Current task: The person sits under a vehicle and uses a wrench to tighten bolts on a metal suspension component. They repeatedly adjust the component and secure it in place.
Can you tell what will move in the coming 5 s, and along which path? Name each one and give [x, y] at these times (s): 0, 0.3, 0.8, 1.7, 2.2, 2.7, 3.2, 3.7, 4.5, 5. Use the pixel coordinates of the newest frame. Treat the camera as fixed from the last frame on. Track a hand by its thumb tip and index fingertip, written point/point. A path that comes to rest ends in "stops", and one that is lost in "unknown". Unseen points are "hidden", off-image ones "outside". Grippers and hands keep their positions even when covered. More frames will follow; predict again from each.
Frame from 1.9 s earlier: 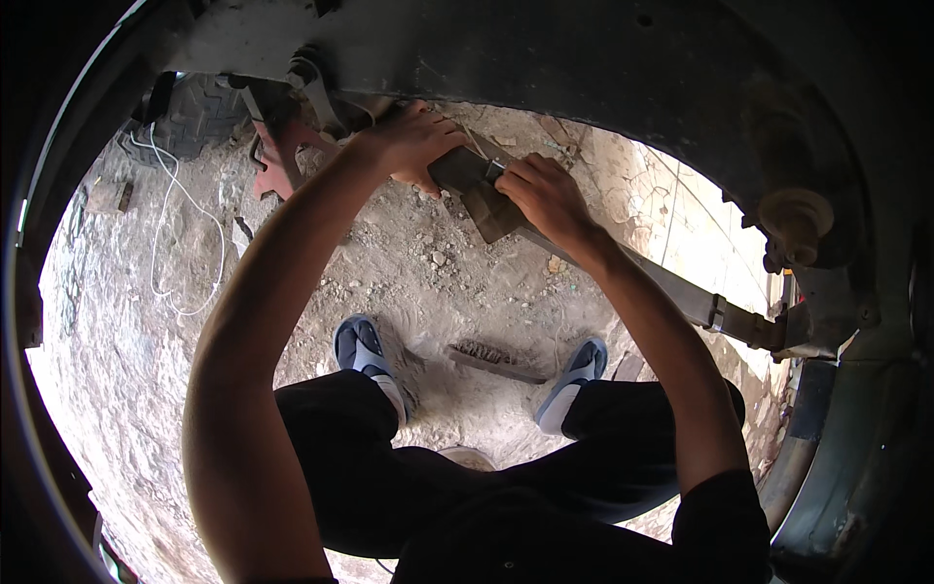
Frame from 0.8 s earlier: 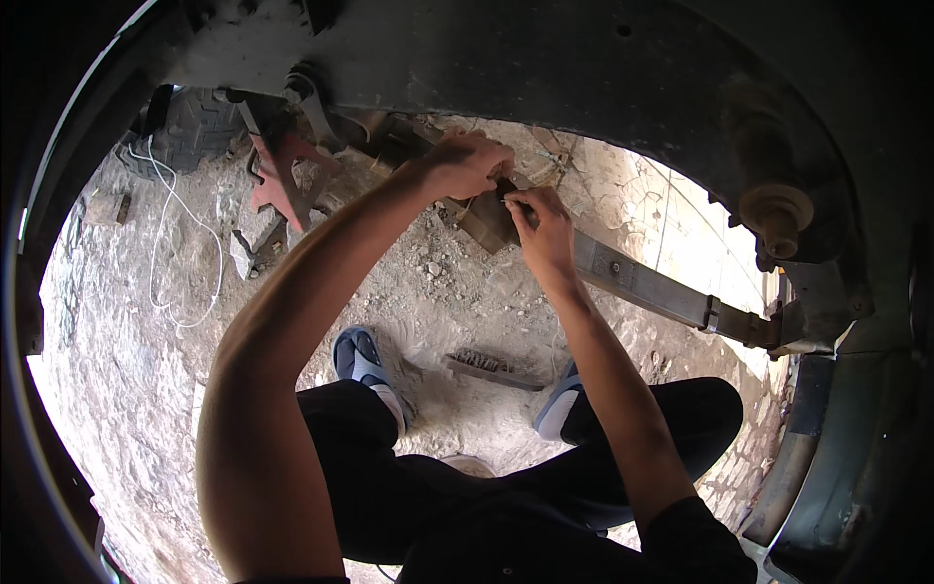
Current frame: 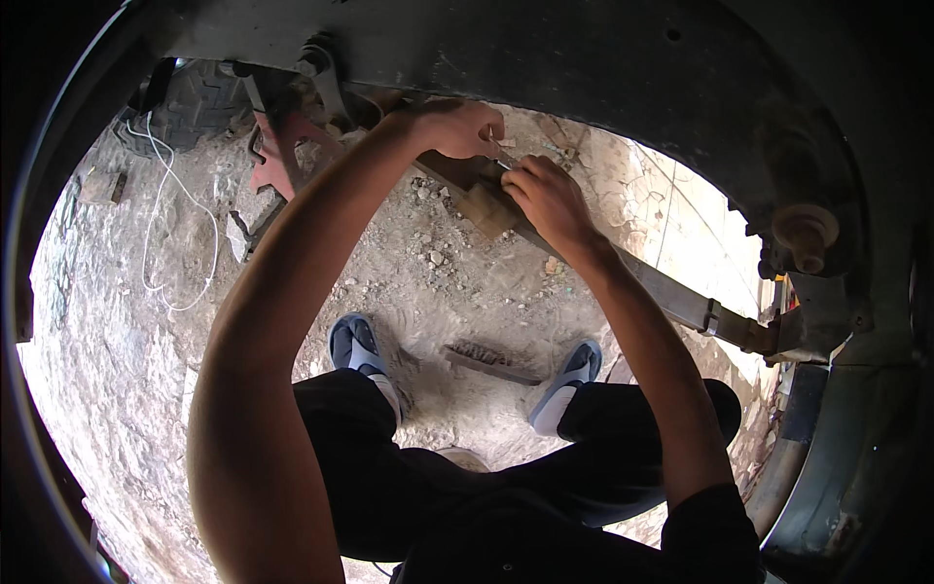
left hand: [490, 164]/[495, 139] [449, 201]/[477, 138] [449, 203]/[475, 148] [486, 178]/[487, 164] [489, 179]/[489, 165] [488, 175]/[482, 165] [492, 177]/[486, 168] [476, 169]/[472, 161] [496, 180]/[487, 168] [481, 180]/[470, 167]

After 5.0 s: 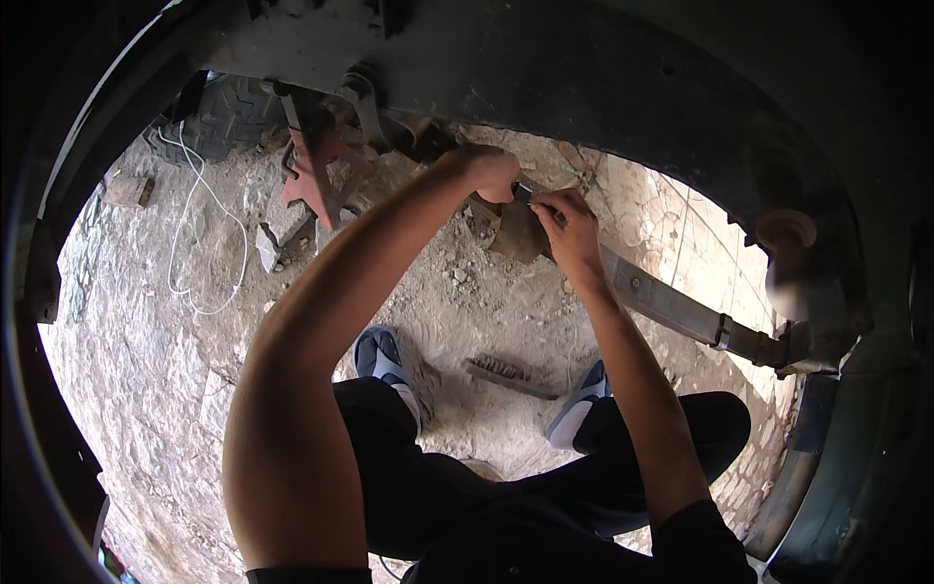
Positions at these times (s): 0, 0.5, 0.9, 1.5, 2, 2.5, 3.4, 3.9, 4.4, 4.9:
left hand: [502, 201]/[492, 190] [514, 200]/[501, 194] [515, 200]/[508, 188] [514, 199]/[506, 186] [514, 198]/[507, 185] [489, 224]/[507, 180] [473, 226]/[512, 178] stops
right hand: [537, 207]/[538, 197] [534, 213]/[539, 206] [534, 209]/[539, 201] [541, 210]/[540, 200] [531, 205]/[535, 200] [535, 218]/[535, 209] [544, 229]/[530, 215] [544, 230]/[531, 215] [548, 232]/[533, 216] [539, 228]/[528, 214]

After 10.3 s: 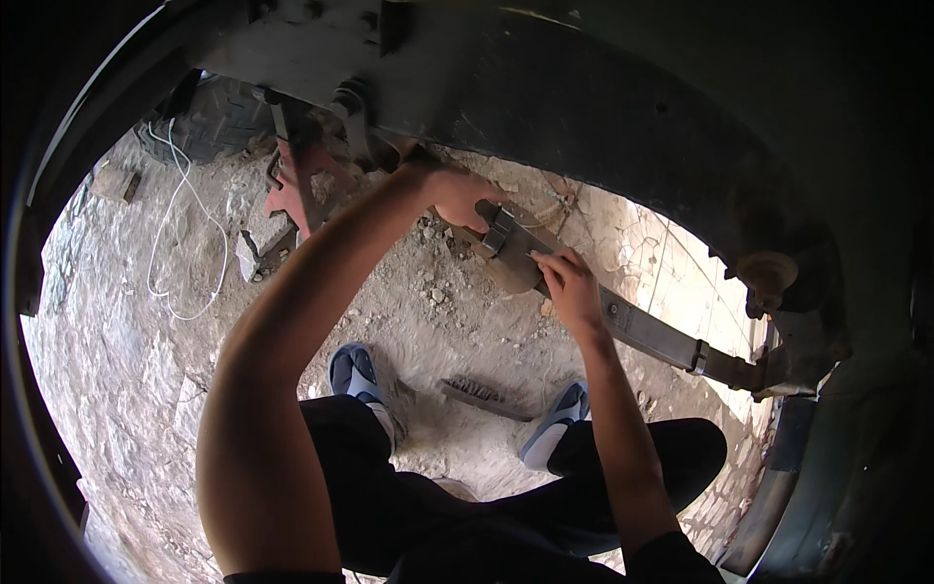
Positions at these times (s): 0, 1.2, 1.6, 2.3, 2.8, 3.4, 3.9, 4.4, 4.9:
reddish-brown sandpaper piece: [509, 260] [463, 320] stops
small thin metal tool: [537, 255] [518, 270] [514, 262] [507, 245] [501, 218] [667, 253] [499, 266] [505, 204] [494, 196]
left hand: [479, 235]/[501, 196] [465, 247]/[463, 229] [481, 229]/[473, 220] [464, 236]/[497, 192] [456, 247]/[490, 195] [453, 244]/[487, 193] [490, 276]/[496, 260] [491, 194]/[498, 193] [505, 169]/[511, 163]
right hand: [544, 266]/[539, 251] [521, 284]/[523, 272] [523, 279]/[526, 267] [516, 261]/[519, 248] [509, 233]/[511, 222] [657, 274]/[666, 249] [509, 280]/[516, 263] [469, 305]/[475, 291] [470, 323]/[478, 301]

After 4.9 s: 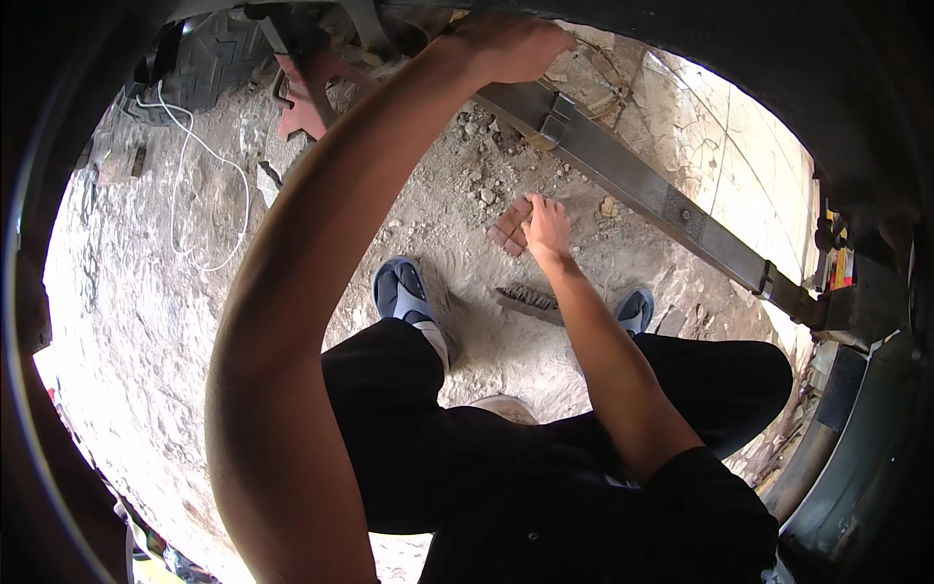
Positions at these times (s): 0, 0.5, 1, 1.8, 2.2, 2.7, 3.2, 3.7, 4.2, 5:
reddish-brown sandpaper piece: [512, 226] [512, 231] [618, 204] [598, 119] [598, 120] [594, 118] hidden hidden hidden hidden
small thin metal tool: [547, 82] [533, 75] [520, 68] [527, 72] [532, 74] stops
left hand: [556, 52]/[562, 46] [550, 47]/[541, 42] [515, 54]/[512, 49] [515, 57]/[509, 55] [519, 58]/[514, 53] [509, 58]/[514, 46] [515, 58]/[515, 44] [509, 54]/[516, 44] [516, 65]/[517, 53] [530, 34]/[536, 13]
right hand: [523, 225]/[531, 200] [529, 228]/[534, 225] [631, 211]/[632, 190] [547, 169]/[575, 114] [546, 165]/[577, 107] [527, 183]/[567, 118] [548, 155]/[569, 110] [538, 165]/[571, 109] [545, 170]/[575, 113] [545, 176]/[573, 117]

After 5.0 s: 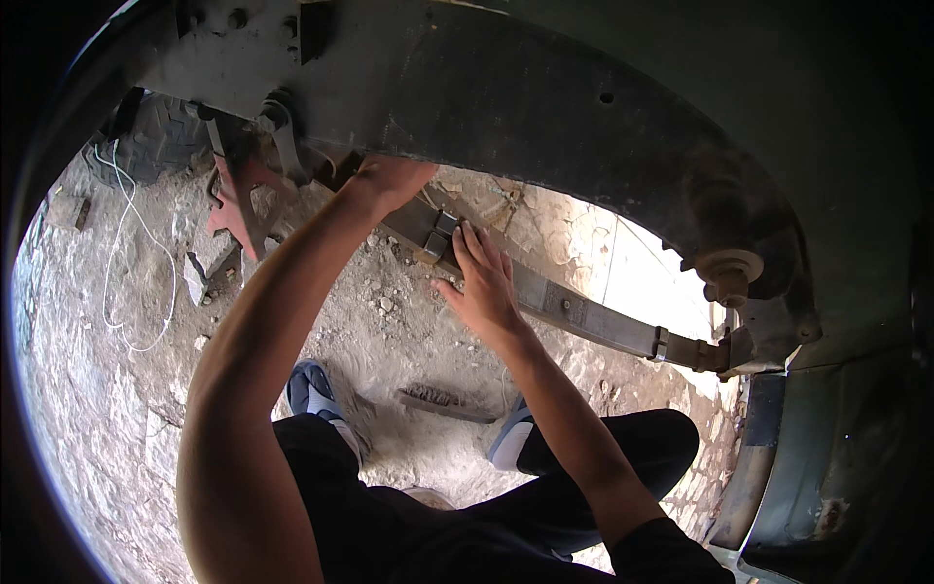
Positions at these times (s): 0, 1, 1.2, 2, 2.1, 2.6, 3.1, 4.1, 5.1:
reddish-brown sandpaper piece: hidden hidden hidden hidden hidden hidden [485, 305] [477, 221] [443, 175]
small thin metal tool: [429, 196] hidden hidden [433, 214] [433, 206] [457, 214] [495, 286] [522, 274] [522, 274]
left hand: [427, 154]/[434, 133] [429, 165]/[432, 137] [439, 181]/[440, 157] [411, 201]/[414, 201] [410, 200]/[415, 197] [437, 210]/[440, 204] [472, 286]/[473, 283] [464, 215]/[455, 209] [441, 161]/[426, 138]
right hand: [436, 285]/[460, 230] [423, 277]/[454, 230] [423, 287]/[454, 239] [423, 287]/[455, 234] [424, 287]/[457, 234] [438, 281]/[455, 246] [518, 280]/[508, 276] [496, 269]/[510, 254] [520, 278]/[523, 271]

